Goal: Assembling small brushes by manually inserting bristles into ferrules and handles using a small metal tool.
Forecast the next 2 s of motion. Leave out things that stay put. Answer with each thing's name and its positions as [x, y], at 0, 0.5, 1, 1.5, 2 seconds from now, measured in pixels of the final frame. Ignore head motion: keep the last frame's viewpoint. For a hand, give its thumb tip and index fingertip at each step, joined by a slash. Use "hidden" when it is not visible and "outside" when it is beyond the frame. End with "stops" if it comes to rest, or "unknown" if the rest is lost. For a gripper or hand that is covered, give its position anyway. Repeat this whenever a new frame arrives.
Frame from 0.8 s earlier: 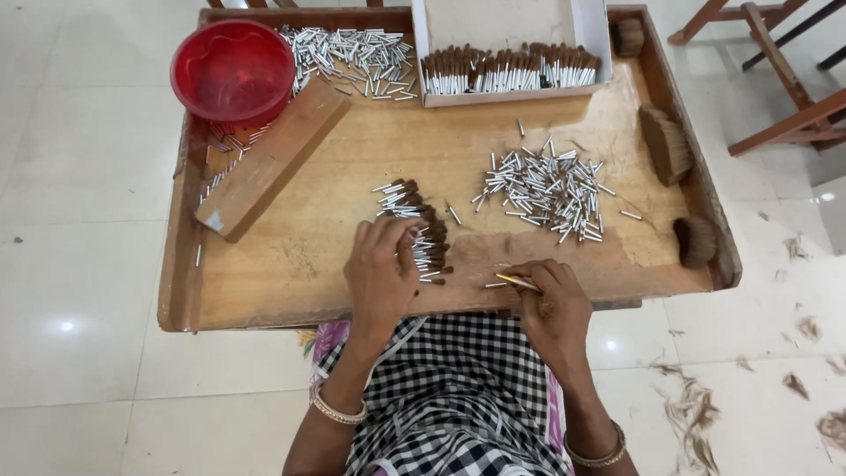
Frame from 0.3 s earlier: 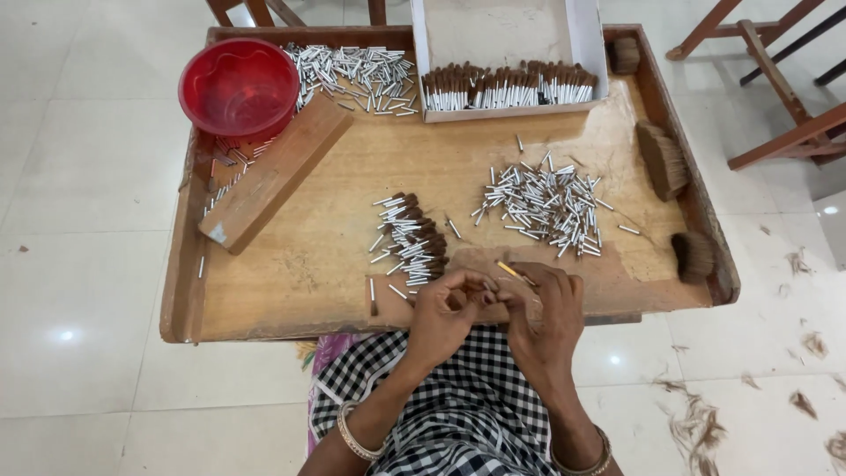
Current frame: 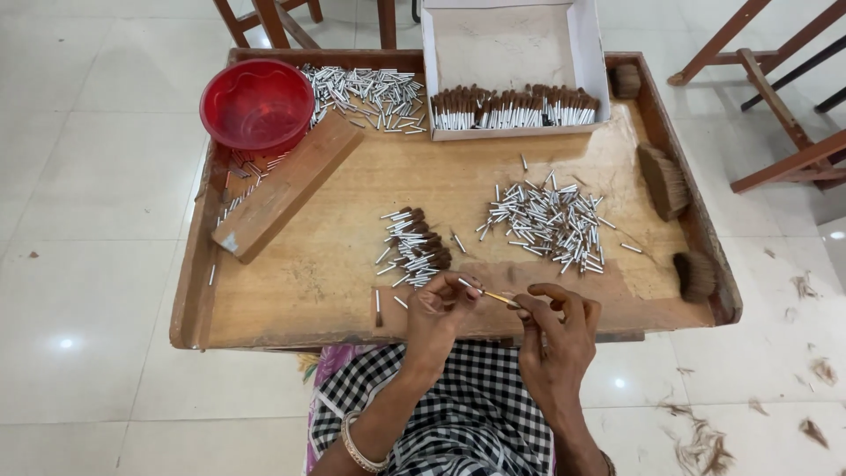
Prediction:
thin yellow-handled metal tool: [501, 299] [499, 303] [487, 276] [476, 252] [466, 230]
silver ferrule with brown bristles: [469, 284] [470, 290] [477, 295] [485, 301] hidden
left hand: [478, 290]/[476, 290] [484, 296]/[482, 293] [493, 322]/[502, 310] [486, 309]/[493, 307] [425, 258]/[431, 242]
right hand: [526, 312]/[519, 296] [524, 315]/[512, 301] [507, 308]/[505, 303] [492, 314]/[491, 299] [484, 251]/[484, 243]

